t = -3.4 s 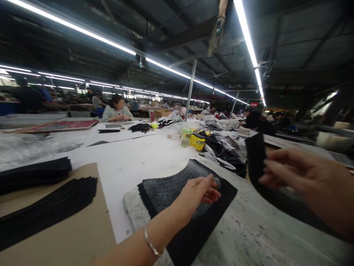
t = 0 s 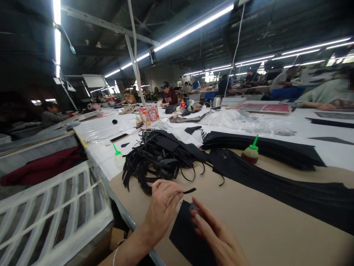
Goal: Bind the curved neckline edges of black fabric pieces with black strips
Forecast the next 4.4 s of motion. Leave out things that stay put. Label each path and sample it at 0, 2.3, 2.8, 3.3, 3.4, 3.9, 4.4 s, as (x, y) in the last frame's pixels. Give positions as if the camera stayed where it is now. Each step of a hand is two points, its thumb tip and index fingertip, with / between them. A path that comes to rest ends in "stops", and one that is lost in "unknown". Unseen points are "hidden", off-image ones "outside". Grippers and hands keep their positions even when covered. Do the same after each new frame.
curved black fabric piece: (189, 238) outside outside outside outside outside outside
thin black binding strip: (187, 192) outside outside outside outside outside outside
left hand: (180, 192)/(183, 195) outside outside outside outside outside outside

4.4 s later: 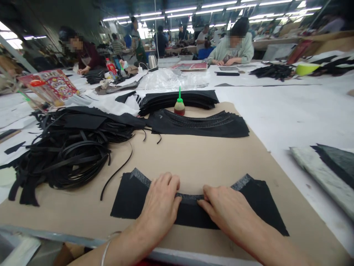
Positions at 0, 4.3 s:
curved black fabric piece: (194, 212) (168, 209)
thin black binding strip: (191, 202) (171, 199)
left hand: (176, 195)/(180, 192) (145, 186)/(149, 185)

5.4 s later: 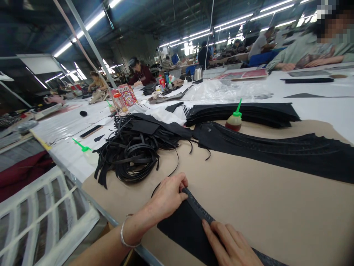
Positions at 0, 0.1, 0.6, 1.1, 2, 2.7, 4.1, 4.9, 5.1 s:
curved black fabric piece: (204, 238) (203, 237) (200, 235) (196, 235) (188, 231) (185, 231) (185, 233) (216, 261) (217, 262)
thin black binding strip: (205, 220) (204, 219) (203, 220) (200, 218) (203, 216) (204, 219) (204, 220) (232, 244) (233, 244)
left hand: (185, 196)/(188, 189) (185, 197)/(187, 188) (185, 197)/(191, 199) (178, 191)/(184, 188) (182, 193)/(187, 197) (172, 189)/(182, 197) (167, 200)/(179, 198) (187, 200)/(196, 209) (186, 202)/(196, 211)

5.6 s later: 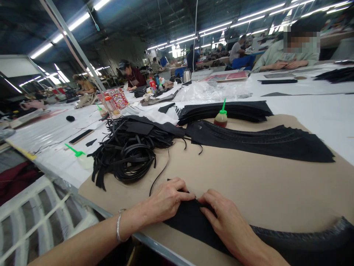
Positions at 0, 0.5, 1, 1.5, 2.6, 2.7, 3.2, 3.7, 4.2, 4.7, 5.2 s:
curved black fabric piece: (218, 236) (223, 240) (226, 242) (235, 247) (245, 253) (245, 254) (252, 259) (256, 262) (259, 265) outside outside
thin black binding strip: (227, 220) (231, 223) (235, 226) (241, 231) (243, 233) (239, 233) (243, 233) (245, 236) (248, 239) (258, 244) (273, 251)
left hand: (181, 196)/(197, 200) (182, 201)/(199, 203) (188, 211)/(206, 209) (191, 218)/(207, 212) (210, 240)/(229, 228) (208, 236)/(226, 228) (226, 229)/(244, 235) (229, 232)/(246, 240) (231, 253)/(247, 240) (246, 244)/(256, 242) (259, 248)/(280, 262)
right hand: (206, 207)/(199, 209) (211, 211)/(202, 215) (217, 217)/(209, 223) (227, 224)/(220, 231) (239, 234)/(234, 236) (242, 237)/(240, 239) (252, 242)/(246, 241) (258, 244)/(252, 250) (262, 248)/(256, 257) (271, 252)/(265, 254) (290, 260)/outside

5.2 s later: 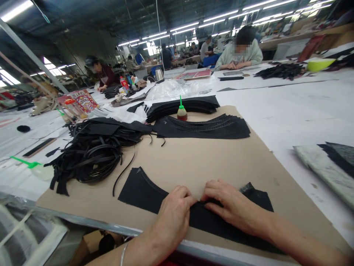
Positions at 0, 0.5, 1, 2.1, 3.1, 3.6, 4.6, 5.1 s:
curved black fabric piece: (200, 217) (203, 219) (206, 222) (208, 229) (205, 224) (193, 216) (189, 215) (188, 215)
thin black binding strip: (198, 202) (200, 203) (201, 205) (202, 207) (193, 206) (187, 202) stops
left hand: (189, 203)/(201, 208) (189, 209)/(204, 203) (195, 214)/(207, 207) (196, 211)/(210, 211) (207, 221)/(219, 210) (206, 226)/(225, 211) (220, 223)/(239, 214) (226, 223)/(245, 213)
right hand: (207, 205)/(206, 208) (211, 206)/(204, 208) (211, 207)/(209, 212) (223, 213)/(215, 211) (230, 215)/(227, 223) (237, 216)/(236, 221) (254, 217)/(247, 219) (261, 217)/(253, 219)

